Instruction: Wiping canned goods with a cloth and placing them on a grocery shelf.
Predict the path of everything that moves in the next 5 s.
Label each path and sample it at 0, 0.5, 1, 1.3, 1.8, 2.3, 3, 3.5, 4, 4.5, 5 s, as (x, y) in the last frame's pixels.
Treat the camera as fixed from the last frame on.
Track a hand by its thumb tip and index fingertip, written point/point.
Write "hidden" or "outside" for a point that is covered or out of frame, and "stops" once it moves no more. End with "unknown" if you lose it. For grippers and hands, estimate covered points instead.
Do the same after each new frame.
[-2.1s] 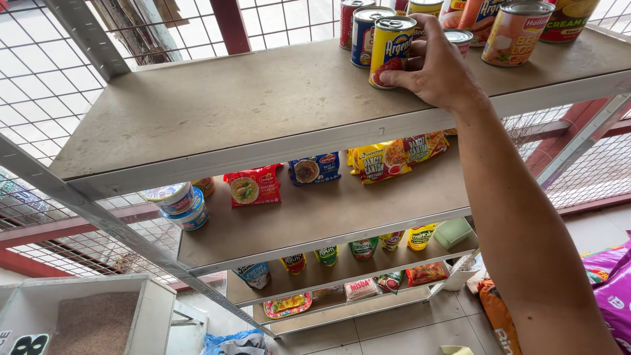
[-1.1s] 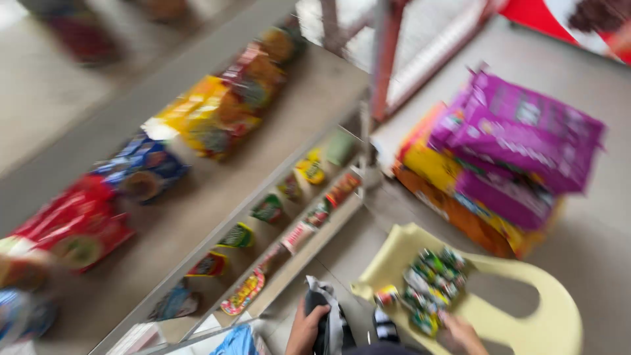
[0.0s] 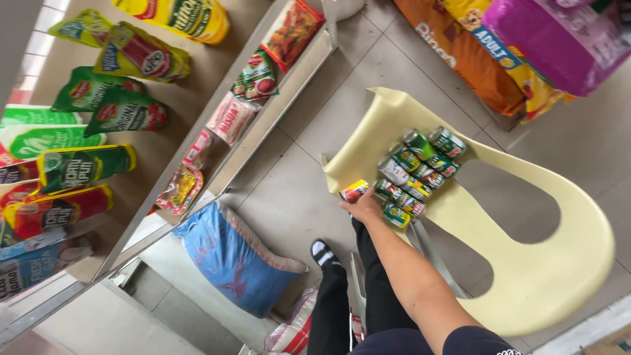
yellow Argentina corned beef can: (354, 191) (355, 198) outside hidden outside outside hidden hidden hidden hidden outside
right hand: (342, 204)/(376, 185) (356, 210)/(378, 183) (344, 262)/(354, 200) outside outside outside outside outside outside outside outside

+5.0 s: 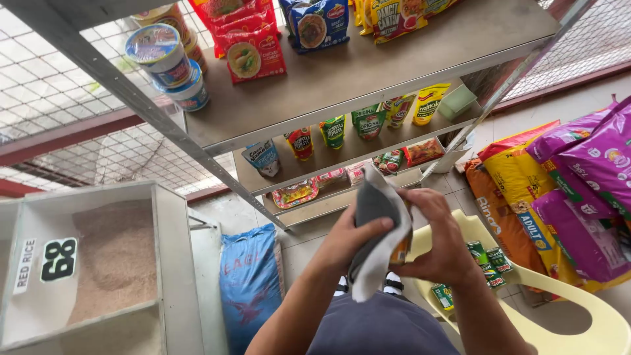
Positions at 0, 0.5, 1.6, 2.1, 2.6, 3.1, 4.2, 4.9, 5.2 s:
yellow Argentina corned beef can: (399, 229) (378, 262) (376, 257) (421, 219) (421, 197) (428, 177) (440, 159) (439, 187) (425, 196)
grey and white cloth: (378, 230) (363, 236) (353, 239) (391, 238) (399, 228) (410, 216) (417, 200) (400, 191) (383, 188)
left hand: (386, 225)/(387, 204) (380, 230)/(382, 211) (367, 229)/(380, 215) (403, 223)/(407, 213) (408, 213)/(407, 199) (421, 205)/(419, 189) (427, 185)/(424, 169) (410, 172)/(413, 170) (393, 172)/(399, 169)
right hand: (384, 262)/(409, 194) (365, 285)/(388, 221) (355, 281)/(396, 211) (397, 250)/(437, 186) (407, 238)/(430, 164) (410, 207)/(441, 140) (419, 201)/(448, 131) (415, 216)/(451, 147) (403, 230)/(429, 155)

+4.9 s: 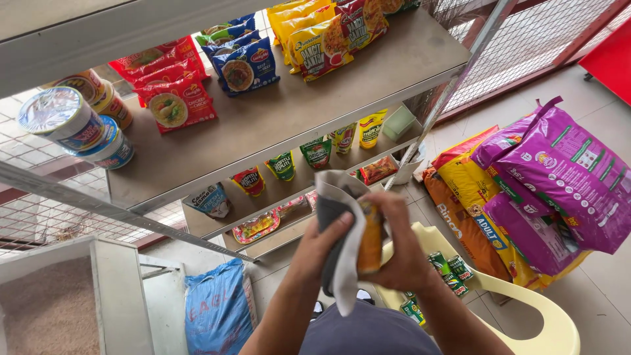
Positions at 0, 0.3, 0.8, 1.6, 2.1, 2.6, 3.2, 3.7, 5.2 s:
yellow Argentina corned beef can: (369, 237) (356, 248) (351, 258) (330, 258) (329, 288) (315, 300) (307, 262) (322, 271) (438, 246)
grey and white cloth: (338, 237) (322, 234) (324, 239) (306, 278) (305, 305) (291, 286) (288, 273) (295, 265) (403, 231)
left hand: (345, 218)/(351, 212) (329, 219)/(338, 211) (333, 226)/(338, 212) (314, 270)/(324, 246) (317, 301)/(328, 273) (302, 282)/(313, 261) (297, 266)/(303, 247) (297, 250)/(297, 232) (418, 227)/(408, 207)
right hand: (349, 267)/(375, 196) (340, 283)/(354, 207) (332, 285)/(353, 216) (309, 298)/(343, 228) (303, 313)/(343, 256) (295, 322)/(322, 259) (297, 293)/(304, 220) (318, 305)/(310, 235) (446, 277)/(424, 202)

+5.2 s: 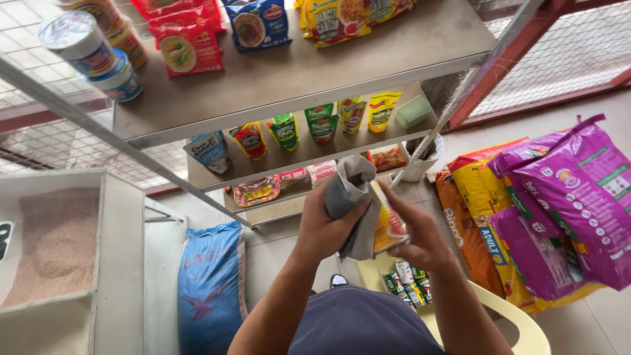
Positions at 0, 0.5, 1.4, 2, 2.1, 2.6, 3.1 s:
yellow Argentina corned beef can: (387, 225) (397, 227) (335, 221) (312, 212) (312, 212) (286, 201) (233, 185)
grey and white cloth: (353, 202) (373, 191) (307, 186) (285, 210) (287, 212) (258, 206) (205, 198)
left hand: (368, 201)/(363, 180) (395, 183)/(388, 169) (316, 180)/(334, 173) (309, 251)/(298, 171) (315, 252)/(293, 172) (284, 241)/(256, 171) (238, 218)/(194, 165)
right hand: (385, 254)/(385, 180) (377, 255)/(413, 188) (320, 249)/(355, 185) (322, 254)/(339, 190) (339, 237)/(336, 190) (306, 200)/(309, 183) (254, 175)/(248, 166)

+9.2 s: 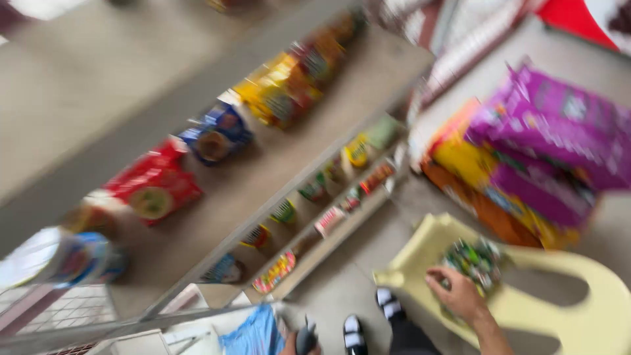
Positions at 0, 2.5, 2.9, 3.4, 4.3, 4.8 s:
grey and white cloth: (305, 338) (378, 345) (419, 292) (388, 325) (372, 332) (408, 321)
white Uni-Pak can: hidden (445, 222) (450, 254) outside outside outside
left hand: (318, 347)/(299, 327) outside/(367, 348) (419, 298)/(409, 272) (393, 324)/(386, 290) (382, 336)/(379, 298) (422, 319)/(414, 286)
right hand: (428, 279)/(429, 270) (439, 235)/(454, 214) (458, 290)/(457, 233) outside/(422, 328) outside/(408, 352) outside/(451, 316)

